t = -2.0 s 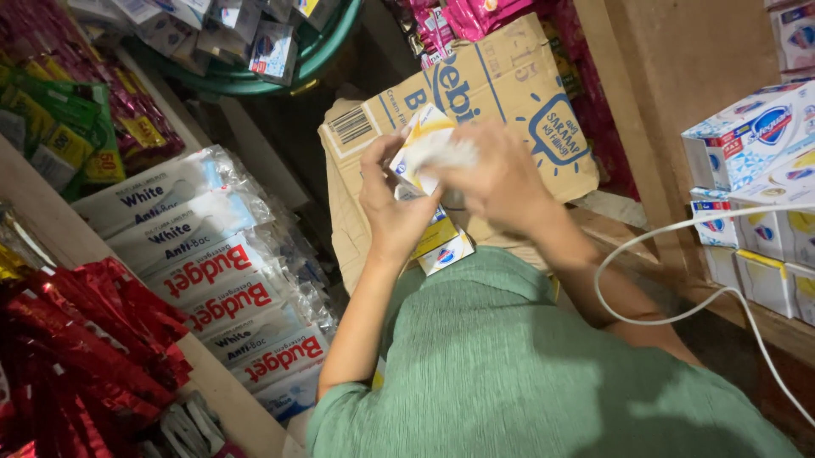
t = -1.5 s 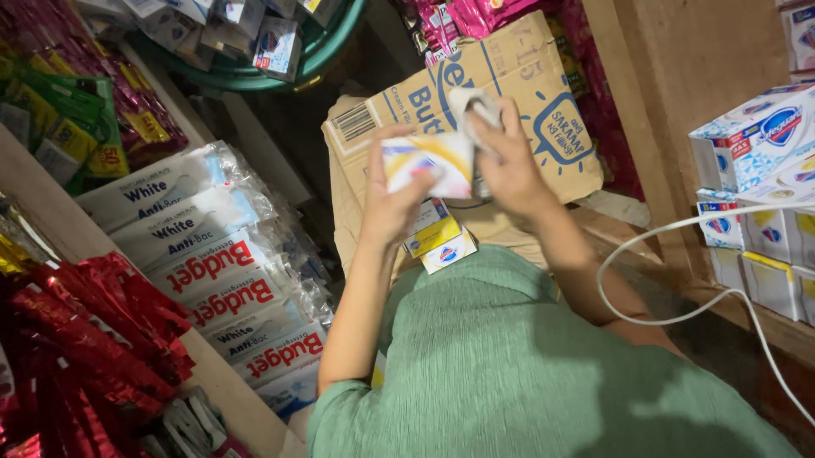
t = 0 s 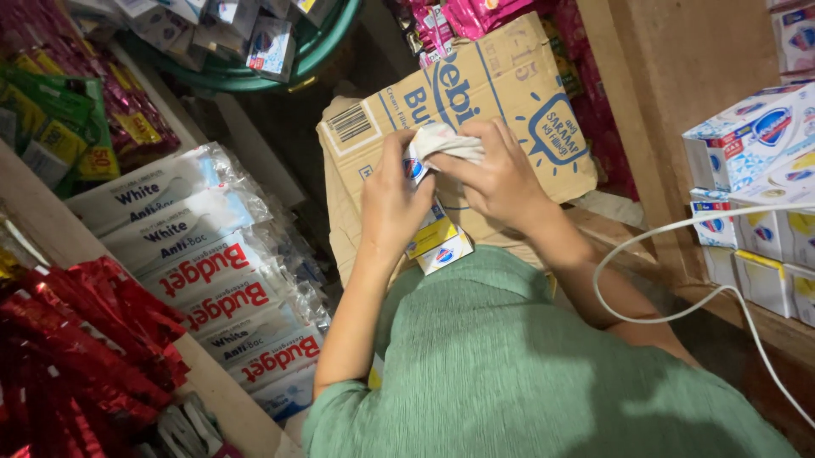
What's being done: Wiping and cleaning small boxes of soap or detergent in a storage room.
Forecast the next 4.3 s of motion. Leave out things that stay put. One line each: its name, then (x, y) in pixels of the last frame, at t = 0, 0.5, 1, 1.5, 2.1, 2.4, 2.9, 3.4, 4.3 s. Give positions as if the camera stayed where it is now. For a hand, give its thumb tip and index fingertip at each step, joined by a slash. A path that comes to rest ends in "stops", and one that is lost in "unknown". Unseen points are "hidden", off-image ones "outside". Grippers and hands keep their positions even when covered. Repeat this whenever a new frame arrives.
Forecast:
white and yellow soap box: (419, 163) (450, 152) (722, 102) outside outside (780, 152) stops
white and blue soap box: hidden hidden (426, 192) (426, 192) (426, 192) (426, 192) (414, 188) (407, 179) (416, 126)
white wiping cloth: (447, 144) (486, 115) (515, 134) (539, 149) (491, 165) (510, 143) (512, 159) (488, 162) (455, 158)
left hand: (431, 174)/(414, 133) (453, 173)/(423, 125) (692, 140)/(686, 96) (766, 184)/(807, 98) (740, 166)/(793, 111) (646, 177)/(669, 116) (417, 207)/(410, 176) (415, 200)/(399, 156) (396, 147)/(391, 107)
right hand: (457, 174)/(432, 156) (495, 151)/(469, 120) (613, 130)/(599, 89) (549, 164)/(540, 129) (497, 189)/(483, 160) (508, 185)/(505, 146) (530, 160)/(490, 119) (489, 172)/(486, 127) (465, 190)/(438, 159)

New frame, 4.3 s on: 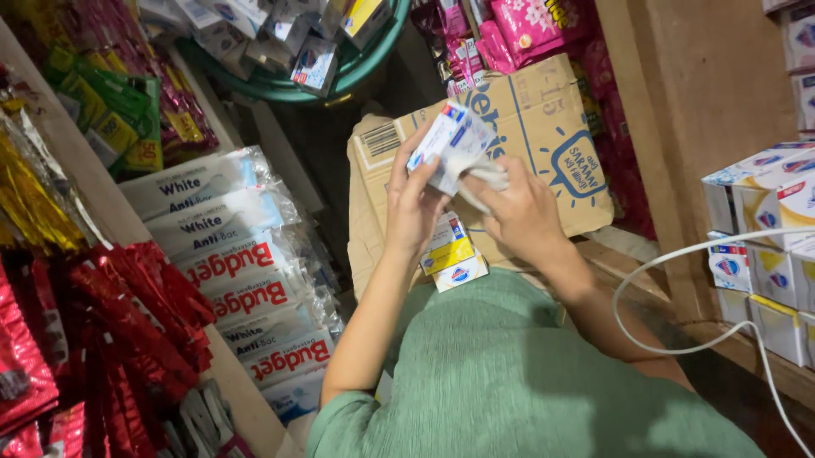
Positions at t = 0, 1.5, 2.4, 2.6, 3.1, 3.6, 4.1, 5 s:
white and blue soap box: (451, 144) (434, 183) (441, 188) (438, 189) (429, 189) (431, 193) (432, 201) (427, 216)
white wiping cloth: (481, 178) (478, 184) (517, 169) (489, 202) (473, 176) (454, 224) (492, 177) (477, 187)
left hand: (430, 161)/(429, 124) (442, 213)/(433, 166) (442, 224)/(409, 158) (434, 218)/(405, 155) (404, 191)/(406, 153) (387, 187)/(422, 164) (436, 240)/(413, 157) (447, 240)/(436, 180)
right hand: (488, 209)/(466, 177) (489, 219)/(462, 185) (507, 201)/(497, 167) (489, 214)/(479, 169) (479, 216)/(453, 175) (466, 242)/(434, 218) (497, 211)/(469, 185) (487, 222)/(457, 204)

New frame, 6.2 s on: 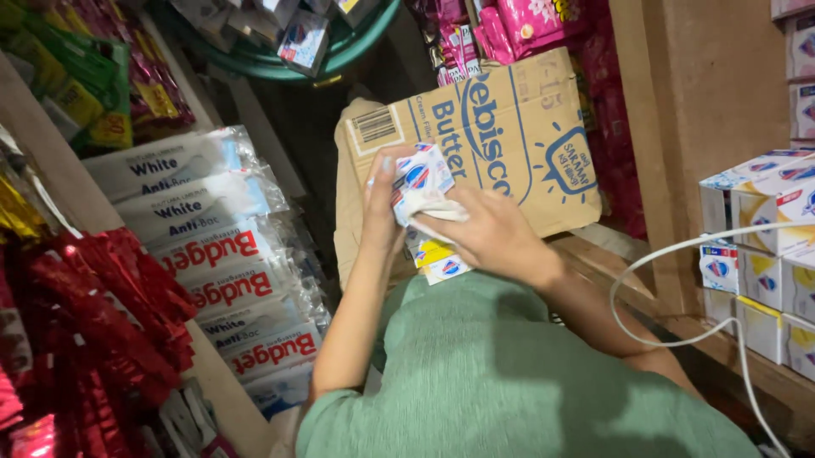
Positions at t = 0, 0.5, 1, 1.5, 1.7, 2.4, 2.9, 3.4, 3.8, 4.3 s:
white and blue soap box: (422, 179) (428, 183) (425, 202) (428, 199) (433, 200) (440, 195) (446, 168) (447, 172) (447, 193) (442, 169)
white wiping cloth: (434, 211) (494, 161) (479, 198) (475, 208) (485, 190) (469, 177) (473, 171) (467, 190) (484, 184) (503, 150)
left hand: (394, 162)/(415, 155) (402, 165)/(415, 155) (392, 157)/(410, 163) (381, 151)/(430, 168) (444, 202)/(438, 179) (450, 210)/(431, 173) (450, 190)/(419, 146) (445, 193)/(419, 148) (469, 201)/(417, 157) (436, 200)/(426, 166)
right hand: (447, 230)/(417, 212) (495, 199)/(468, 175) (493, 223)/(466, 210) (495, 230)/(470, 217) (500, 217)/(479, 203) (473, 210)/(453, 188) (483, 198)/(458, 173) (471, 201)/(448, 182) (473, 203)/(470, 158) (492, 174)/(494, 141)

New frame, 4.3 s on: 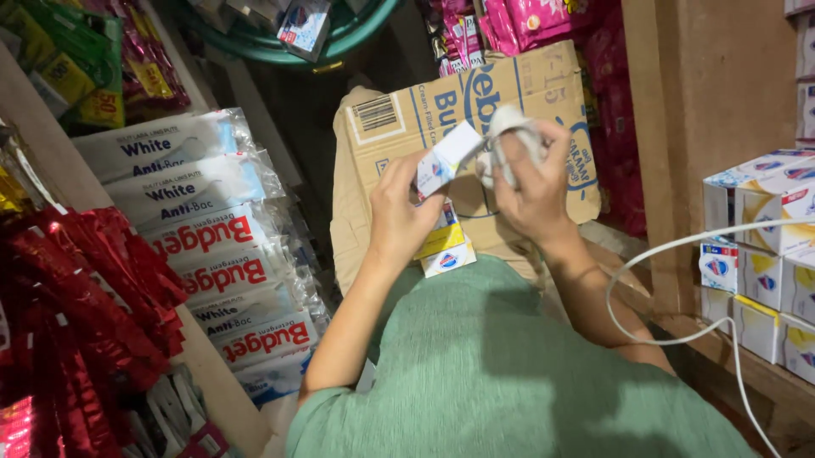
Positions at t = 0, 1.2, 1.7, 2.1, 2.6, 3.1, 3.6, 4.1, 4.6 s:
white and blue soap box: (447, 158) (451, 148) (441, 150) (452, 146) (429, 179) (430, 152) (455, 150) (434, 172) (440, 160)
white wiping cloth: (509, 140) (453, 184) (517, 128) (502, 132) (483, 174) (443, 206) (477, 178) (477, 155) (466, 225)
left hand: (440, 189)/(431, 154) (435, 193)/(430, 148) (442, 181)/(426, 146) (441, 185)/(434, 133) (425, 169)/(421, 161) (402, 145)/(417, 138) (431, 157)/(438, 132) (411, 148)/(446, 129) (430, 168)/(439, 131)
right hand: (497, 164)/(501, 130) (468, 204)/(440, 185) (502, 168)/(489, 136) (493, 177)/(473, 148) (493, 208)/(471, 188) (445, 224)/(442, 212) (476, 215)/(469, 204) (470, 195)/(462, 171) (473, 198)/(453, 163)

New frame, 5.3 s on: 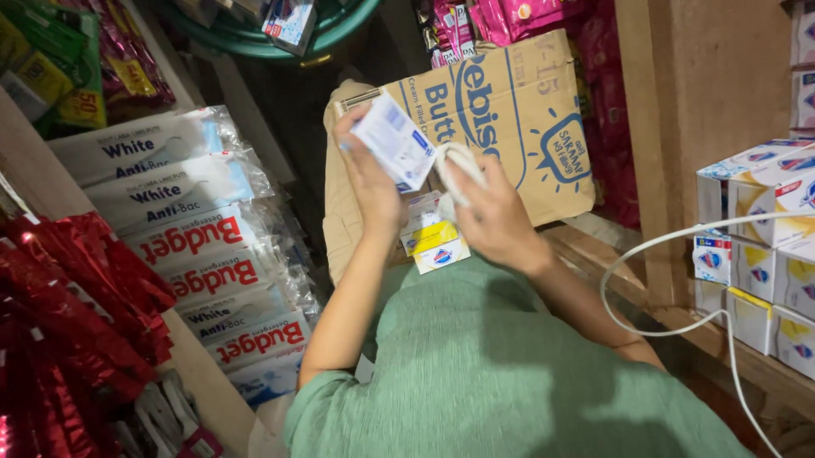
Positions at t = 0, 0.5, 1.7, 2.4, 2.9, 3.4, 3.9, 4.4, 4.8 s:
white and blue soap box: (393, 140) (417, 162) (440, 181) (416, 143) (412, 142) (441, 174) (515, 174) outside outside
white wiping cloth: (457, 174) (438, 175) (483, 176) (454, 186) (478, 159) (464, 165) (557, 152) (540, 154) (551, 155)
left hand: (357, 138)/(365, 110) (368, 132)/(415, 127) (424, 145)/(435, 137) (386, 125)/(393, 125) (402, 135)/(390, 113) (448, 217)/(439, 142) (517, 194)/(518, 127) outside outside
right hand: (460, 205)/(445, 170) (453, 200)/(425, 187) (479, 204)/(465, 184) (462, 214)/(442, 202) (475, 183)/(464, 168) (482, 194)/(453, 179) (550, 183)/(540, 169) (551, 164)/(547, 151) (551, 173)/(551, 156)

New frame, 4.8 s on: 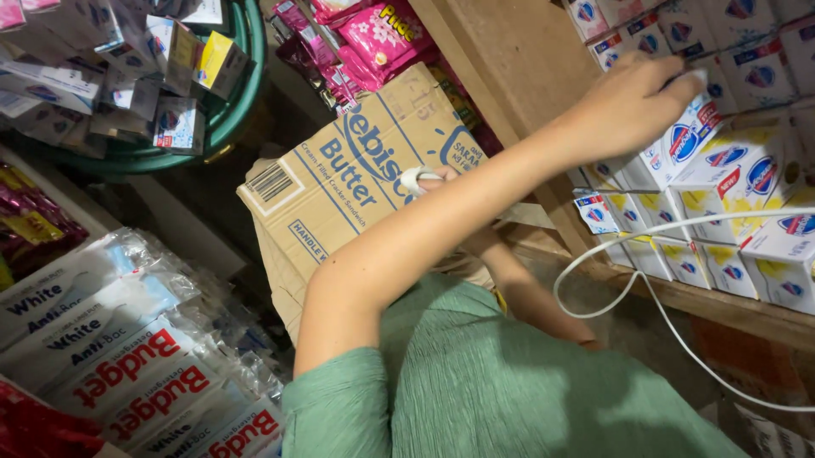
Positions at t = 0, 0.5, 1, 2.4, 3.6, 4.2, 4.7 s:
white and blue soap box: hidden hidden (338, 271) (309, 230) (310, 226) (304, 214) (301, 236)
white wiping cloth: (415, 182) (408, 184) (413, 196) (319, 210) (325, 227) (322, 232) (325, 206)
left hand: (696, 87)/(686, 77) (668, 56)/(667, 59) (341, 276)/(341, 255) (270, 210)/(296, 180) (265, 210)/(308, 190) (307, 253)/(272, 201) (310, 252)/(283, 204)
right hand: (421, 197)/(417, 182) (415, 192)/(410, 183) (429, 176)/(407, 154) (344, 224)/(308, 222) (359, 242)/(311, 235) (354, 263)/(309, 252) (353, 222)/(307, 208)

